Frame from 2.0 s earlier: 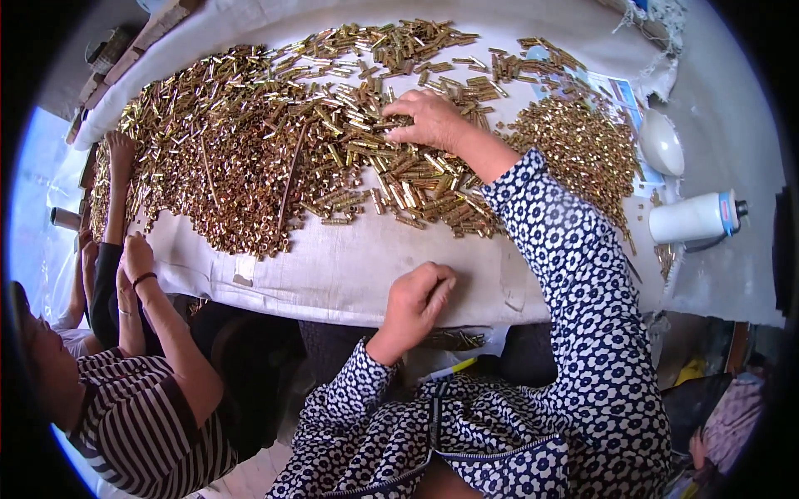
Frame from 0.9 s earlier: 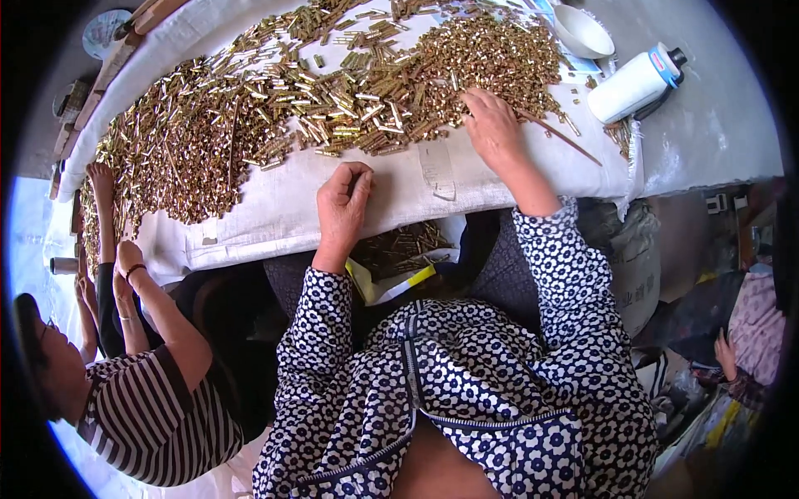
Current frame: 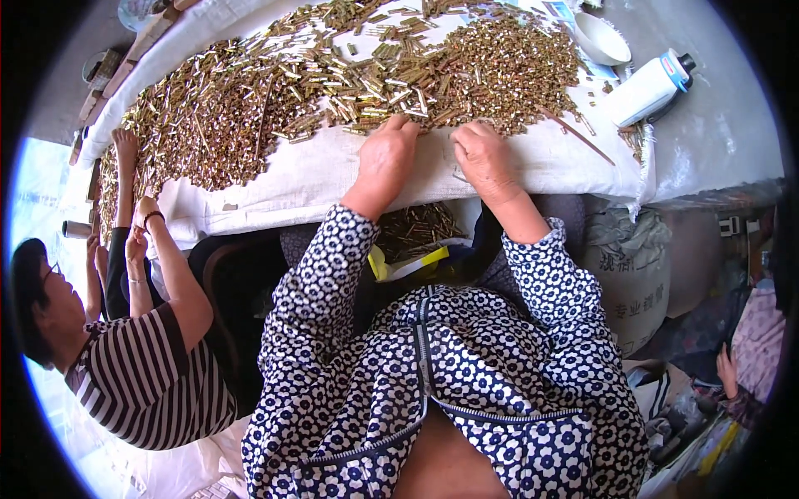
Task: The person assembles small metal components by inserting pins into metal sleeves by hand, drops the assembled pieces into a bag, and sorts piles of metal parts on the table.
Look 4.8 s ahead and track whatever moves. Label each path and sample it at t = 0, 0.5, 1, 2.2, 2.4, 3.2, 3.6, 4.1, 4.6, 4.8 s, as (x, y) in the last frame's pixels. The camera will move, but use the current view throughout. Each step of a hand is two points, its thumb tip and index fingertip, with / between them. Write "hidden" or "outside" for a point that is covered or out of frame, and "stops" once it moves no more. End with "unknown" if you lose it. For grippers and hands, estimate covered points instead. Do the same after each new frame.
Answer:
brass sleeve: hidden hidden hidden hidden hidden hidden (377, 146) (393, 158) (403, 163) (404, 164)
left hand: (410, 140)/(414, 132) (408, 156)/(406, 147) (413, 169)/(411, 166) (418, 155)/(422, 154) (404, 131)/(409, 130) (391, 125)/(393, 115) (384, 147)/(385, 139) (386, 153)/(390, 150) (391, 159)/(393, 156) (391, 160)/(393, 157)
right hand: (463, 143)/(460, 138) (443, 160)/(442, 150) (437, 165)/(436, 154) (495, 142)/(494, 128) (492, 135)/(491, 124) (468, 147)/(468, 143) (466, 150)/(461, 144) (454, 158)/(444, 152) (424, 169)/(423, 159) (420, 168)/(419, 158)

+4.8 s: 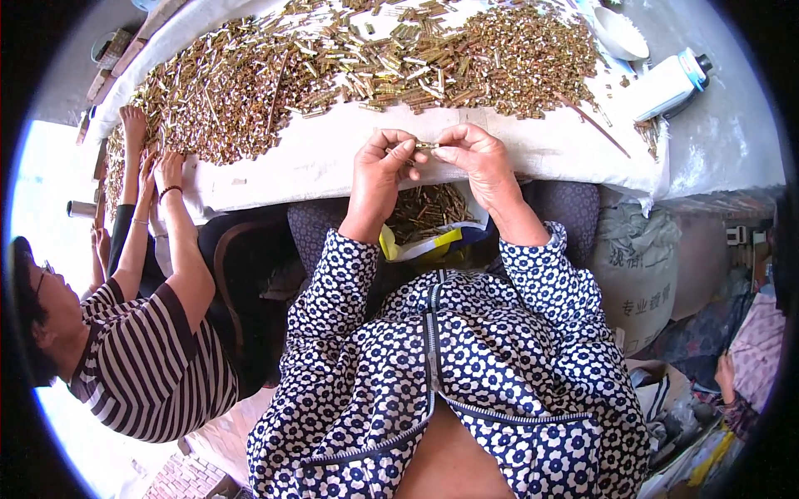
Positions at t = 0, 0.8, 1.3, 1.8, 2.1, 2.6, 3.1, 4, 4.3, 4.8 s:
brass sleeve: hidden hidden hidden hidden hidden hidden (402, 111) (418, 145) (422, 142) hidden
left hand: (410, 141)/(412, 138) (412, 141)/(414, 141) (438, 153)/(439, 153) (417, 131)/(415, 126) (417, 106)/(418, 105) (414, 112)/(411, 106) (402, 118)/(400, 102) (404, 135)/(408, 133) (409, 136)/(411, 134) (440, 155)/(439, 150)
right hand: (440, 152)/(439, 141) (440, 153)/(440, 145) (481, 140)/(479, 126) (508, 117)/(506, 107) (509, 112)/(505, 105) (509, 109)/(505, 101) (508, 117)/(504, 113) (436, 151)/(435, 141) (438, 149)/(437, 142) (490, 127)/(487, 114)

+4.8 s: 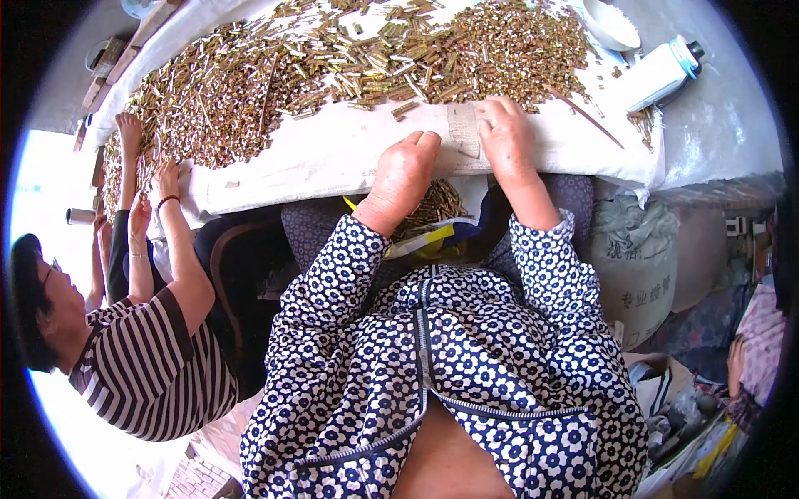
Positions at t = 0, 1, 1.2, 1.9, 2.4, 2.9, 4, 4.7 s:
brass sleeve: (404, 109) (408, 135) (414, 141) (416, 141) hidden hidden hidden hidden
left hand: (432, 152)/(431, 148) (407, 140)/(406, 138) (412, 146)/(412, 143) (413, 142)/(410, 138) (430, 153)/(433, 149) (431, 144)/(428, 140) (379, 121)/(388, 127) (408, 106)/(398, 88)
right hand: (482, 123)/(479, 110) (439, 139)/(435, 131) (436, 144)/(433, 137) (435, 147)/(431, 142) (498, 119)/(497, 111) (503, 111)/(503, 106) (473, 119)/(471, 112) (465, 122)/(460, 118)

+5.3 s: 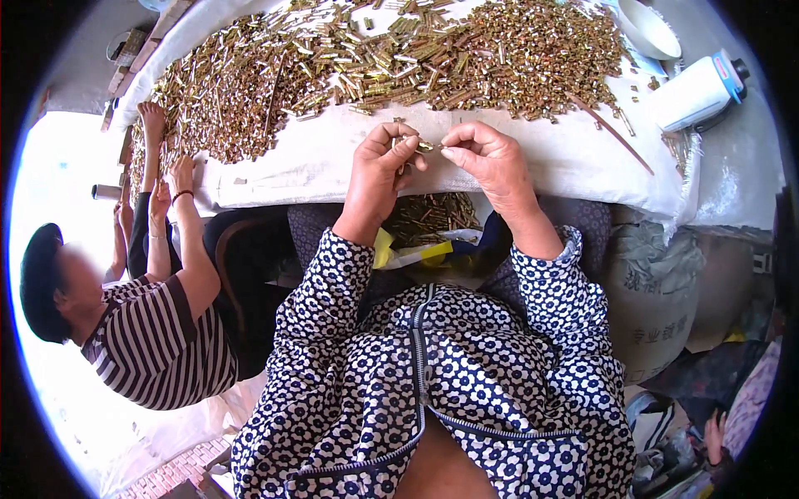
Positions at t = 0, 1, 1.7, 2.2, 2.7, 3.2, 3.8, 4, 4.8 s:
brass sleeve: (418, 146) (428, 143) (422, 171) hidden hidden hidden hidden hidden hidden
brass sleeve: hidden hidden hidden hidden (447, 105) (430, 119) (428, 139) (429, 147) (429, 148)
left hand: (413, 139)/(413, 134) (416, 136)/(415, 137) (441, 165)/(436, 159) (458, 103)/(456, 93) (444, 112)/(440, 99) (409, 123)/(417, 113) (415, 151)/(415, 141) (417, 158)/(417, 148) (420, 146)/(421, 144)
right hand: (448, 150)/(447, 144) (448, 150)/(447, 144) (512, 124)/(510, 108) (506, 126)/(501, 117) (498, 122)/(492, 114) (481, 131)/(474, 123) (455, 145)/(451, 136) (449, 149)/(445, 139) (448, 155)/(448, 149)

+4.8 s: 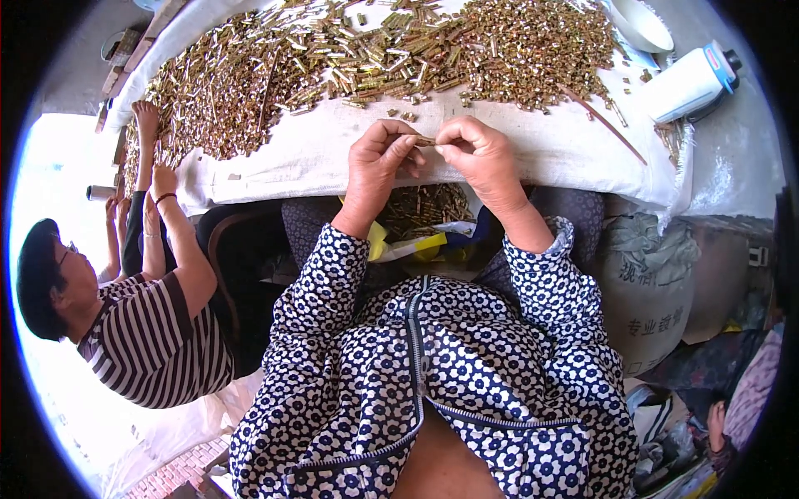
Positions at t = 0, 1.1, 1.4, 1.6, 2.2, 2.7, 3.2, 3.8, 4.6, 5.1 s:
brass sleeve: hidden (349, 106) (375, 110) (393, 123) (402, 140) (412, 143) (412, 146) (413, 148) hidden hidden
left hand: (414, 140)/(416, 138) (349, 110)/(349, 98) (368, 117)/(369, 108) (386, 127)/(384, 120) (398, 146)/(398, 142) (403, 148)/(404, 144) (403, 149)/(405, 147) (402, 149)/(405, 147) (432, 148)/(434, 147) (393, 88)/(396, 84)
right hand: (442, 148)/(442, 142) (426, 123)/(417, 111) (464, 114)/(456, 104) (471, 110)/(466, 102) (430, 144)/(428, 135) (428, 147)/(429, 137) (431, 150)/(430, 140) (430, 151)/(429, 144) (474, 118)/(471, 102) (471, 120)/(468, 115)

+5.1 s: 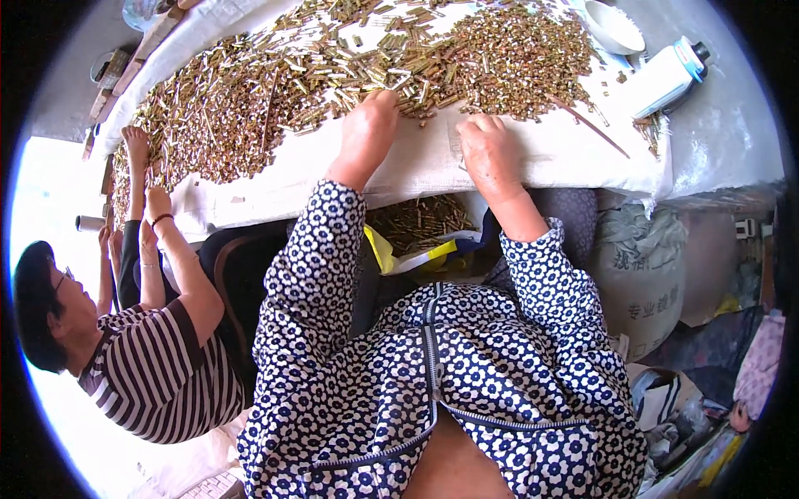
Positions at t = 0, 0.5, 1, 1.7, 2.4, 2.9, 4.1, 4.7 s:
brass sleeve: hidden hidden (396, 128) (416, 157) hidden hidden hidden hidden
left hand: (390, 107)/(392, 103) (388, 116)/(390, 114) (390, 132)/(387, 124) (409, 166)/(408, 160) (369, 121)/(374, 112) (405, 163)/(407, 154) (434, 163)/(438, 156) (396, 162)/(405, 163)
right hand: (466, 134)/(462, 129) (467, 136)/(465, 130) (468, 141)/(463, 135) (434, 160)/(430, 152) (456, 153)/(452, 148) (442, 159)/(438, 152) (463, 155)/(460, 150) (469, 154)/(463, 148)

